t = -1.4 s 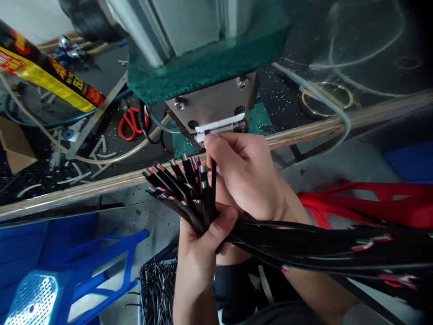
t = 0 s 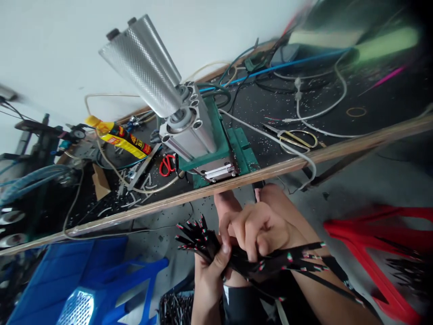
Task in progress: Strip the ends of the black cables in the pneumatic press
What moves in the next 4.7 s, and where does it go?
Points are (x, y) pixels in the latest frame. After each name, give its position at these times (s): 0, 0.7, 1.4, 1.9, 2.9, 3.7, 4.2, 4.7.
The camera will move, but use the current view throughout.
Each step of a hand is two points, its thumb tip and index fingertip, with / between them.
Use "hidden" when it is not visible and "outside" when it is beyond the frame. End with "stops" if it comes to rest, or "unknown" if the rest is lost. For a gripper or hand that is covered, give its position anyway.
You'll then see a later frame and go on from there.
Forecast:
bundle of black cables: (238, 259) (245, 261) (238, 247) (237, 240) (233, 238) (237, 254) (245, 254) (237, 240)
left hand: (226, 243)/(229, 245) (232, 240)/(225, 229) (236, 229)/(244, 235) (234, 225)/(240, 233) (234, 222)/(232, 226) (231, 236)/(237, 245) (236, 234)/(239, 243) (233, 222)/(236, 232)
right hand: (254, 256)/(258, 266) (211, 242)/(221, 241) (213, 186)/(216, 198) (212, 178)/(221, 200) (210, 175)/(218, 199) (214, 194)/(217, 217) (216, 187)/(222, 211) (210, 174)/(217, 198)

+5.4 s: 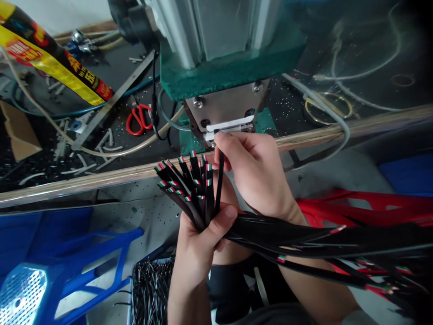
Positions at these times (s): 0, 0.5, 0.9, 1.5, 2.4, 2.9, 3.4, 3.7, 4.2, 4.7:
bundle of black cables: (244, 229) (242, 230) (248, 243) (248, 252) (244, 252) (247, 242) (243, 225) (243, 223) stops
left hand: (236, 205)/(238, 215) (234, 206)/(234, 215) (240, 214)/(236, 224) (227, 232)/(226, 239) (233, 227)/(227, 223) (240, 220)/(242, 223) (238, 205)/(239, 214) (239, 202)/(236, 211) stops
right hand: (213, 132)/(222, 168) (211, 132)/(220, 170) (222, 148)/(216, 182) (276, 233)/(271, 260) (215, 211)/(219, 215) (213, 158)/(215, 189) (210, 137)/(224, 172) (210, 134)/(224, 171) (211, 131)/(226, 167) (213, 132)/(227, 168)

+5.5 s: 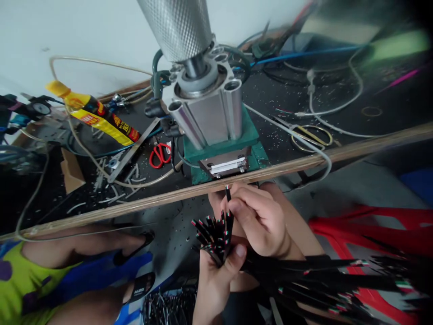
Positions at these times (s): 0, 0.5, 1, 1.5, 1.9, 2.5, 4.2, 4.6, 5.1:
bundle of black cables: (253, 265) (245, 273) (258, 272) (256, 254) (250, 251) (247, 253) (259, 284) (254, 271) (255, 258)
left hand: (241, 244)/(235, 241) (228, 252)/(230, 253) unknown
right hand: (228, 203)/(232, 227) (250, 272)/(254, 273) (220, 251)/(232, 245) (222, 172)/(228, 200) (219, 169)/(222, 197) (218, 169)/(221, 197) (230, 232)/(234, 228) (220, 239)/(231, 246) (217, 186)/(230, 210)

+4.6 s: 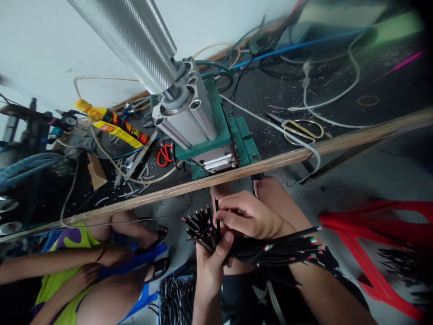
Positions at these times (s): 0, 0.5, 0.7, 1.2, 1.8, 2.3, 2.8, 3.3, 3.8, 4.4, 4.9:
bundle of black cables: (241, 249) (239, 238) (237, 231) (232, 229) (231, 230) (230, 229) (239, 247) (243, 255) (241, 265) (244, 256) (251, 253)
left hand: (230, 229)/(228, 232) (237, 219)/(238, 235) (234, 213)/(238, 228) (231, 209)/(231, 220) (228, 213)/(225, 217) (229, 211)/(224, 225) (235, 226)/(232, 233) (230, 238)/(227, 229) (228, 240)/(231, 246) (231, 235)/(227, 226) (242, 234)/(243, 248)
right hand: (211, 222)/(221, 230) (206, 179)/(220, 199) (209, 172)/(221, 193) (210, 167)/(219, 189) (208, 167)/(216, 187) (208, 169)/(216, 190) (212, 185)/(211, 209) (232, 230)/(245, 249) (229, 220)/(235, 239) (207, 230)/(227, 227) (217, 183)/(227, 202)

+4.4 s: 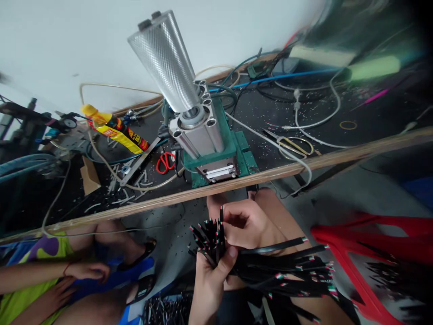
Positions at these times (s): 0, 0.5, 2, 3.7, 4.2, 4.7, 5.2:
bundle of black cables: (244, 265) (252, 261) (238, 242) hidden hidden hidden hidden
left hand: (231, 243)/(226, 235) (242, 243)/(242, 258) (237, 226)/(236, 251) unknown
right hand: (209, 238)/(228, 235) (221, 190)/(229, 210) (211, 174)/(223, 197) unknown

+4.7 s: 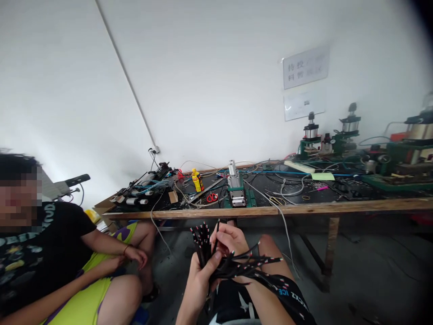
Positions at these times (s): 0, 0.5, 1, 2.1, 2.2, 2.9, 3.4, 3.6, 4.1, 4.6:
bundle of black cables: (227, 267) (229, 275) (237, 271) (265, 303) (265, 304) (263, 308) (263, 309) (263, 308) (245, 251) (246, 230)
left hand: (220, 250)/(213, 252) (228, 257)/(223, 278) (270, 259)/(265, 262) (311, 304)/(302, 306) (311, 306)/(302, 307) (306, 302)/(297, 302) (304, 297)/(297, 299) (304, 301)/(298, 298) (257, 252)/(249, 259) (246, 229)/(243, 244)
right hand: (213, 229)/(213, 243) (224, 220)/(223, 230) (260, 220)/(267, 230) (272, 249)/(287, 265) (272, 249)/(289, 265) (280, 248)/(289, 262) (284, 251)/(292, 263) (283, 250)/(291, 264) (248, 211)/(253, 225) (237, 202)/(238, 211)

